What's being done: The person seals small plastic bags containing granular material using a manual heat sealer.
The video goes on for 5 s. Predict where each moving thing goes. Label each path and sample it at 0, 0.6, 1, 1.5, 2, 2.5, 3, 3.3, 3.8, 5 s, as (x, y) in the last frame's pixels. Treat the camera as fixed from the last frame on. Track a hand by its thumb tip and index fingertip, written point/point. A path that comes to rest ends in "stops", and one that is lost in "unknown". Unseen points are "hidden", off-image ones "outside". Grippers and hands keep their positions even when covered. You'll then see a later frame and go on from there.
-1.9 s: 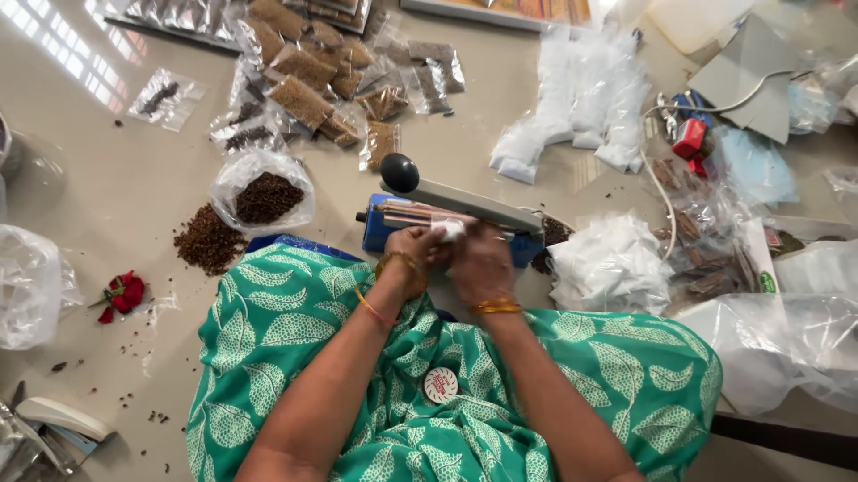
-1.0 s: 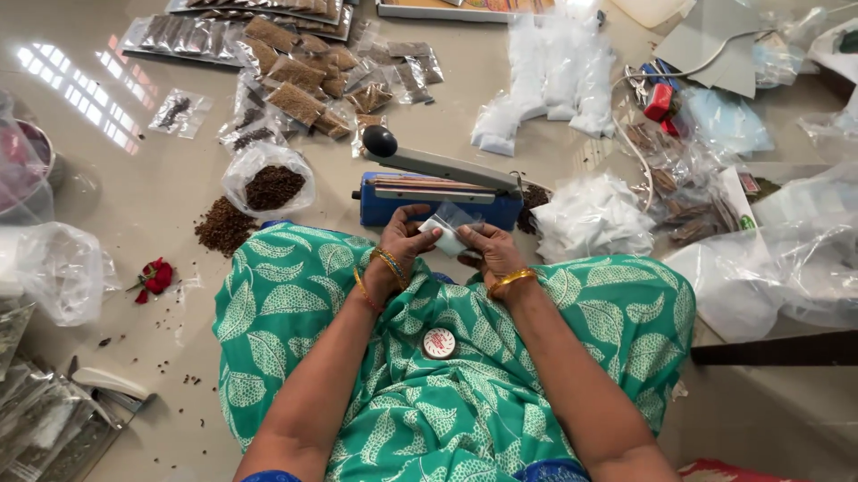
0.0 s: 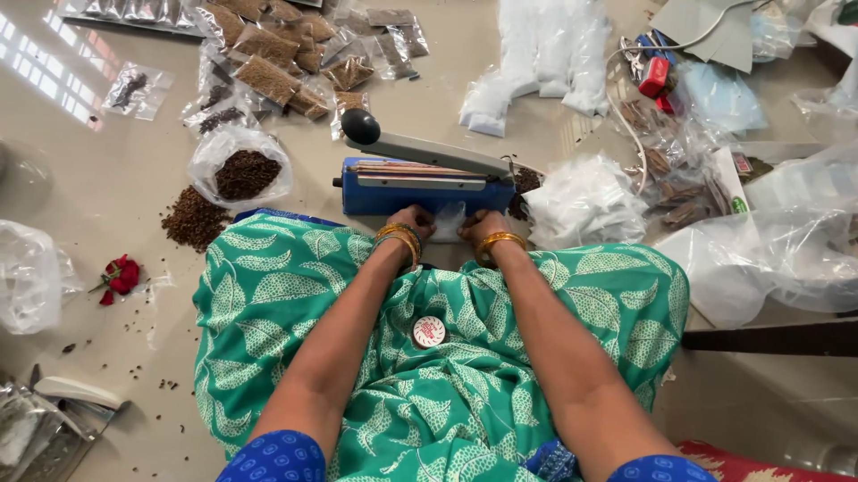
small clear packet of white granules: (448, 222) (439, 204) (438, 208) (439, 215) (451, 204) (443, 211) (457, 207) (446, 208) (434, 204) (441, 201)
left hand: (434, 228)/(427, 218) (418, 199)/(415, 201) (430, 202)/(431, 197) (422, 193)/(428, 200) (443, 225)/(442, 219) (426, 197)/(430, 196) (446, 204)/(442, 203) (432, 192)/(431, 194) (424, 187)/(421, 192) (430, 190)/(429, 204)
right hand: (459, 233)/(467, 229) (452, 211)/(457, 206) (447, 211)/(449, 209) (453, 204)/(453, 207) (466, 193)/(467, 198) (456, 199)/(459, 205) (479, 184)/(458, 196) (460, 200)/(452, 200) (447, 194)/(449, 200) (453, 152)/(459, 161)

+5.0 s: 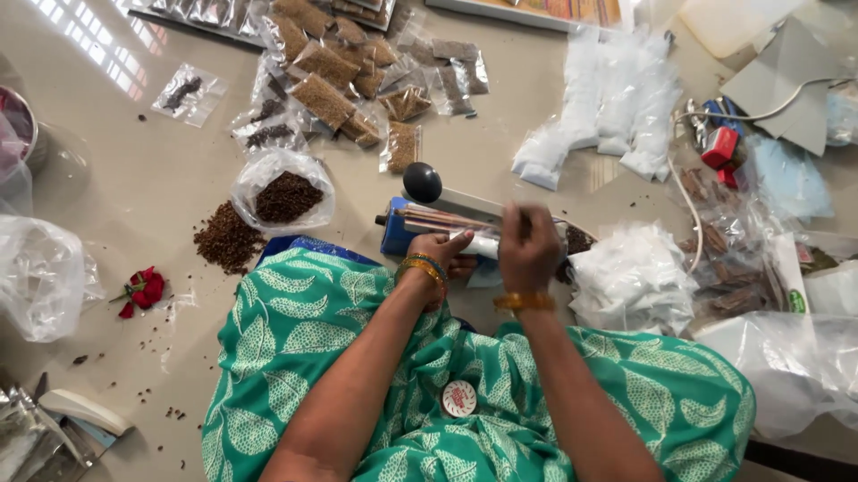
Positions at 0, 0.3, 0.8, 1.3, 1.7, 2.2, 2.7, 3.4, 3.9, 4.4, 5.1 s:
small clear packet of white granules: (479, 244) (484, 241) (469, 236) (467, 236) (465, 236) (462, 236) (489, 257) (483, 265) (481, 264) (483, 266) hidden
left hand: (468, 231)/(464, 245) (439, 223)/(459, 224) (424, 231)/(441, 227) (438, 230)/(436, 224) (456, 235)/(467, 241) (448, 219)/(457, 235) (478, 253)/(479, 248) (464, 263)/(464, 261) (479, 273)/(474, 263) (481, 277)/(477, 265) (476, 267)/(468, 255)
right hand: (504, 205)/(509, 213) (342, 167)/(361, 131) (325, 156)/(354, 145) (354, 180)/(375, 137) (438, 241)/(457, 196) (456, 252)/(469, 229) (517, 253)/(514, 263) (502, 268)/(500, 275) (489, 278)/(491, 274) (490, 278)/(492, 271) (505, 277)/(512, 260)

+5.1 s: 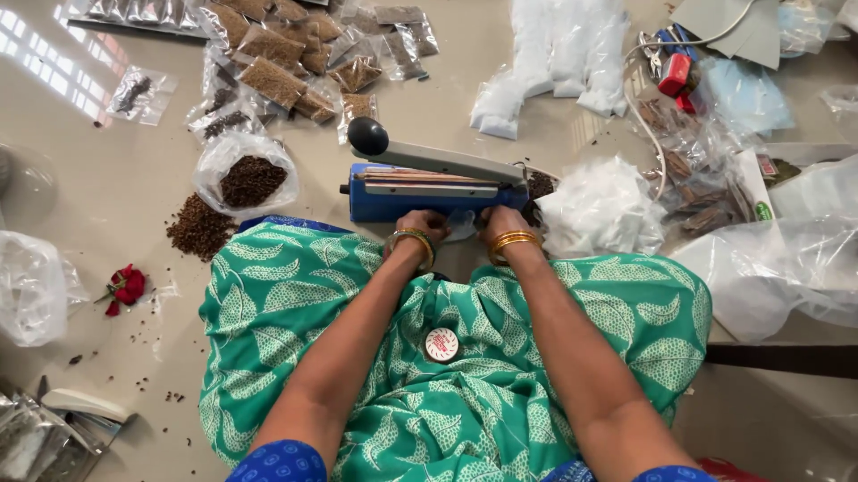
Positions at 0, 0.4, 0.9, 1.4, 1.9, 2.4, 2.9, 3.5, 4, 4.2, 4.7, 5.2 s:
small clear packet of white granules: (461, 225) (449, 214) (449, 204) (449, 206) (454, 206) (447, 215) (452, 214) (443, 212) (440, 218) (442, 216) (441, 204) (442, 204)
left hand: (451, 232)/(442, 222) (433, 208)/(433, 205) (441, 217)/(436, 207) (436, 211)/(436, 202) (437, 198)/(442, 196) (435, 198)/(440, 193) (442, 199)/(449, 195) (427, 196)/(430, 194) (426, 198)/(431, 207) (426, 194)/(430, 208) (420, 184)/(427, 208) (432, 198)/(436, 208)
right hand: (478, 236)/(484, 220) (465, 222)/(468, 218) (469, 205)/(471, 205) (458, 220)/(466, 207) (451, 225)/(454, 210) (449, 227)/(450, 221) (445, 229)/(450, 224) (465, 211)/(465, 213) (457, 208)/(457, 208) (454, 208)/(457, 211) (456, 191)/(461, 195) (455, 170)/(459, 173)

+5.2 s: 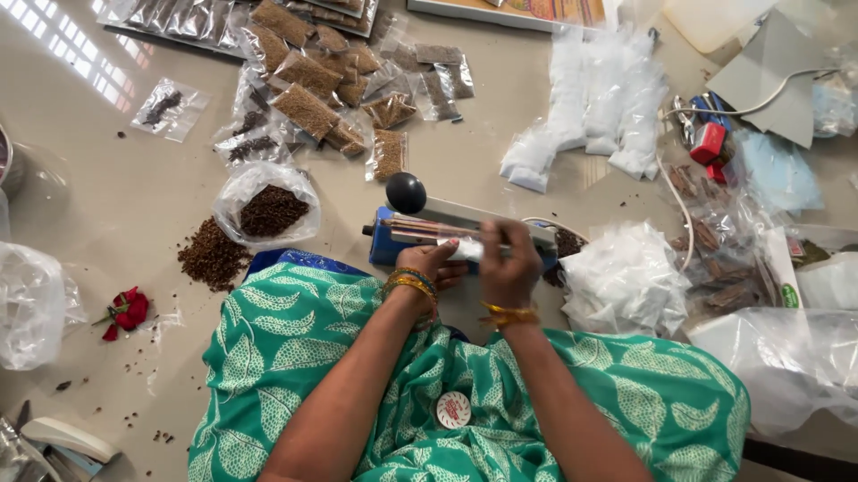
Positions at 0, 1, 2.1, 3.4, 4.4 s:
small clear packet of white granules: (464, 248) (469, 234) (471, 252) (478, 276) (474, 296)
left hand: (454, 241)/(457, 251) (434, 241)/(442, 241) (457, 241)/(461, 249) (466, 280)/(469, 285) (468, 306)/(470, 303)
right hand: (484, 224)/(488, 226) (315, 171)/(351, 143) (491, 152)/(460, 132) (505, 288)/(497, 299) (484, 301)/(481, 305)

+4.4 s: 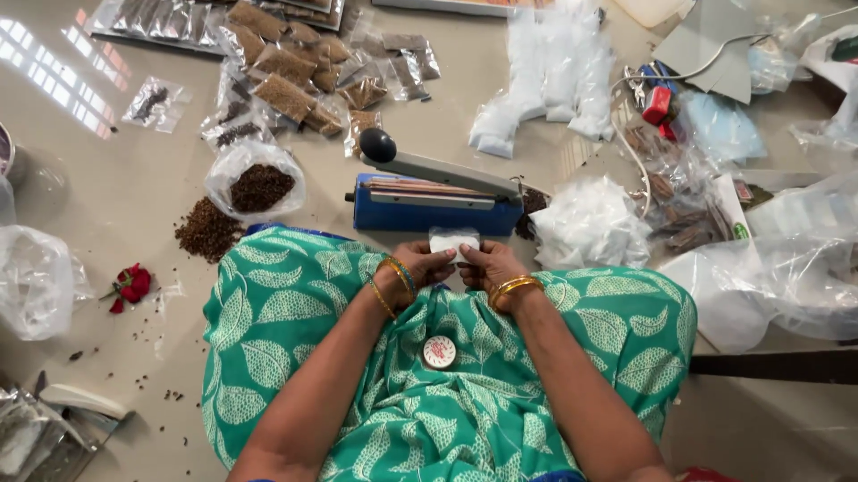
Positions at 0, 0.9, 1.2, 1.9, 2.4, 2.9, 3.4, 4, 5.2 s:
bunch of small white packets: (493, 127) (493, 127) (493, 127) (497, 130) (539, 180) (441, 236) (439, 247) stops
small clear packet of white granules: hidden hidden hidden hidden hidden hidden (447, 228) (433, 214) (432, 210)
left hand: (450, 252)/(452, 252) (463, 272)/(454, 270) (465, 295)/(457, 295) (466, 301)/(458, 304) (464, 297)/(451, 294) (447, 265)/(428, 264) (430, 230)/(423, 229) (416, 200)/(419, 202) (413, 185)/(414, 206)
right hand: (463, 244)/(462, 250) (575, 203)/(587, 198) (524, 159)/(542, 140) (500, 137)/(510, 118) (555, 186)/(556, 162) (484, 230)/(484, 222) (462, 238)/(465, 235) (450, 204)/(451, 204) (451, 198)/(453, 206)

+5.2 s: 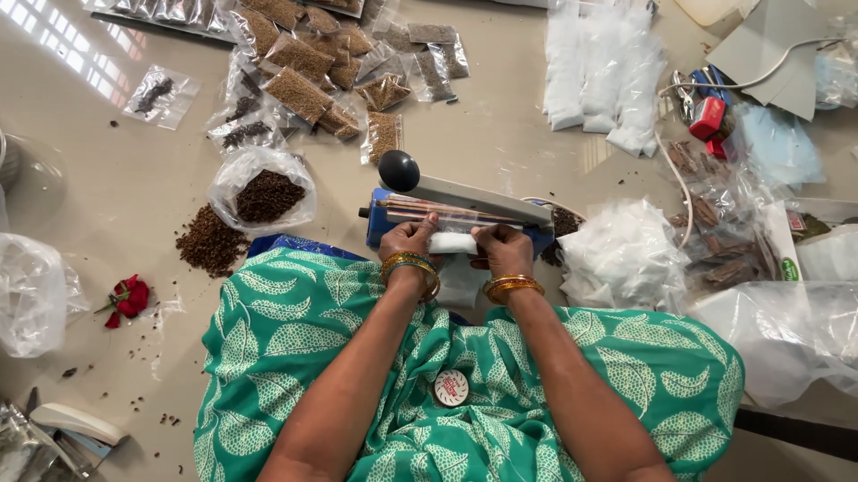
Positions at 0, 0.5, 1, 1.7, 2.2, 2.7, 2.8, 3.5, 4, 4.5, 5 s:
small clear packet of white granules: (453, 238) (458, 233) (468, 231) (454, 222) (445, 232) (442, 236) (446, 237) (472, 248) (468, 262) (468, 264) (625, 236)
left hand: (434, 212)/(434, 232) (448, 228)/(451, 236) (425, 224)/(434, 227) (436, 223)/(436, 225) (443, 230)/(446, 237) (426, 219)/(441, 244) (423, 217)/(440, 247) (460, 261)/(462, 257) (452, 257)/(456, 277) (468, 277)/(464, 270) (443, 257)/(430, 254)
right hand: (475, 227)/(475, 234) (490, 221)/(488, 231) (322, 175)/(329, 130) (310, 160)/(343, 155) (444, 178)/(437, 159) (438, 249)/(444, 223) (431, 253)/(432, 221) (485, 262)/(483, 264) (483, 264)/(474, 276) (475, 273)/(474, 273) (568, 254)/(586, 244)

